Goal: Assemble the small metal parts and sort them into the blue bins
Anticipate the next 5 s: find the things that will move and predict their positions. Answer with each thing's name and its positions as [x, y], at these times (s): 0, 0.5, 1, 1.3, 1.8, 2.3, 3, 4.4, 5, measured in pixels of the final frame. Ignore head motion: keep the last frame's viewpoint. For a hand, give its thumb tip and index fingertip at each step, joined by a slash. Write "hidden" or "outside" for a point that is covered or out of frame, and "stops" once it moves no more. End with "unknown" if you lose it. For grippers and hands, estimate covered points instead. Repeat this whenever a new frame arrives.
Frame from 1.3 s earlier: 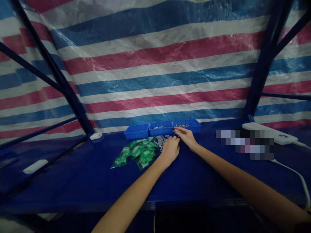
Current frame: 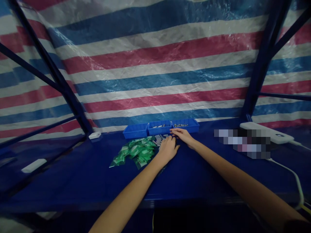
left hand: [179, 146]/[176, 141] [171, 138]/[172, 136] [168, 133]/[169, 130] [169, 133]/[170, 131] [168, 131]/[169, 131] [173, 137]/[171, 136] [180, 146]/[180, 145] [172, 133]/[171, 132] [167, 131]/[168, 130]
right hand: [173, 131]/[170, 130] [172, 133]/[171, 137] [170, 137]/[169, 137] [170, 139]/[169, 138] [171, 134]/[169, 135] [174, 128]/[175, 132] [176, 129]/[174, 129] [172, 130]/[170, 131] [169, 134]/[168, 130]

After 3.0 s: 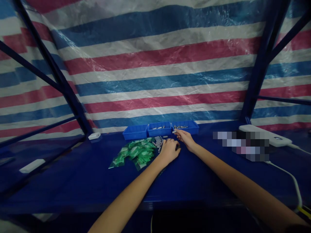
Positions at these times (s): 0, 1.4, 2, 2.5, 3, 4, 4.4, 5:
left hand: [180, 148]/[180, 147] [172, 135]/[171, 134] [167, 133]/[168, 132] [168, 133]/[167, 131] [168, 133]/[168, 132] [182, 149]/[183, 145] [174, 145]/[172, 140] [170, 143]/[172, 142]
right hand: [176, 130]/[174, 131] [172, 131]/[170, 133] [169, 135]/[168, 132] [168, 138]/[169, 137] [170, 133]/[169, 133] [170, 128]/[168, 123] [172, 136]/[168, 134] [174, 143]/[170, 142]

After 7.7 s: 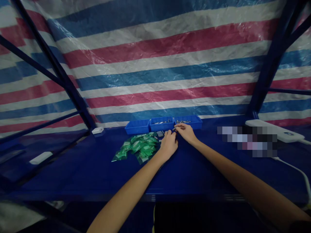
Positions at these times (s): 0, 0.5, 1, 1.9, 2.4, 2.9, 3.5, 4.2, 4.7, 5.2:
small silver metal part: hidden hidden hidden [171, 129] [171, 128] [169, 129] [171, 127] [174, 126] [173, 128] [167, 122]
left hand: [175, 140]/[177, 138] [177, 140]/[174, 136] [174, 138]/[172, 136] [171, 133]/[172, 127] [169, 128]/[170, 123] [168, 127]/[168, 123] [171, 129]/[171, 127] [180, 142]/[177, 141] [184, 144]/[180, 142] [184, 145]/[181, 144]
right hand: [176, 128]/[174, 127] [172, 126]/[170, 121] [174, 133]/[170, 133] [171, 131]/[171, 128] [173, 129]/[169, 131] [170, 131]/[169, 131] [173, 128]/[172, 128] [176, 126]/[176, 125] [174, 129]/[173, 129] [172, 126]/[170, 121]

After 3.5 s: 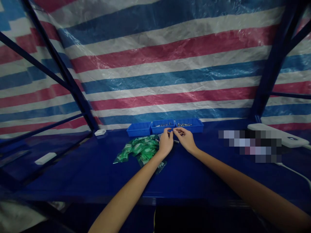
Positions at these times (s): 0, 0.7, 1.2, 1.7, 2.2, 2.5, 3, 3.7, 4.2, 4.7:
small silver metal part: [173, 130] [176, 129] [174, 131] [169, 125] hidden hidden hidden hidden hidden hidden
left hand: [172, 132]/[172, 130] [181, 145]/[178, 144] [185, 147]/[181, 145] [185, 148]/[183, 147] [177, 136]/[177, 136] [170, 128]/[171, 128] [175, 133]/[174, 134] [175, 144]/[175, 142] [179, 145]/[178, 145] [172, 133]/[172, 131]
right hand: [175, 131]/[174, 131] [177, 129]/[177, 128] [175, 132]/[174, 132] [173, 129]/[171, 124] [174, 129]/[172, 131] [172, 130]/[169, 131] [174, 128]/[173, 128] [176, 128]/[176, 129] [173, 125]/[170, 120] [173, 130]/[171, 132]

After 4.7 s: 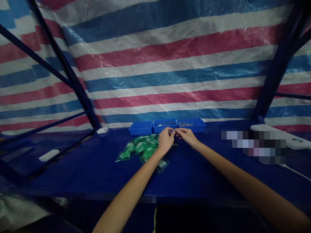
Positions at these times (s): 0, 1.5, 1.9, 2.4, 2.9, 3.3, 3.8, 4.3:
left hand: [174, 132]/[174, 131] [181, 146]/[179, 143] [187, 148]/[189, 146] [188, 148]/[185, 147] [179, 136]/[177, 134] [176, 132]/[177, 130] [174, 131]/[176, 131] [172, 132]/[174, 131]
right hand: [176, 129]/[173, 131] [178, 127]/[178, 130] [178, 129]/[177, 130] [176, 124]/[174, 120] [177, 129]/[175, 133] [176, 129]/[174, 129] [172, 138]/[170, 134] [174, 136]/[172, 132]

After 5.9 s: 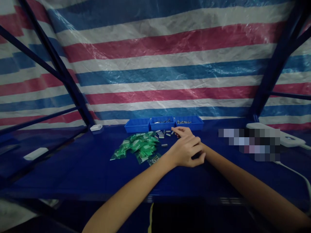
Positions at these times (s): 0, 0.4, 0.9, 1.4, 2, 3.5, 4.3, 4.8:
left hand: [205, 154]/[200, 155] [212, 165]/[207, 162] [210, 162]/[205, 159] [177, 129]/[177, 129] [169, 122]/[171, 128] [176, 137]/[175, 132] [184, 144]/[185, 142] [180, 138]/[181, 137]
right hand: [172, 129]/[172, 131] [172, 130]/[174, 133] [167, 138]/[166, 134] [173, 139]/[172, 138] [174, 125]/[173, 123] [178, 125]/[176, 125] [177, 127]/[175, 126] [176, 124]/[173, 122]

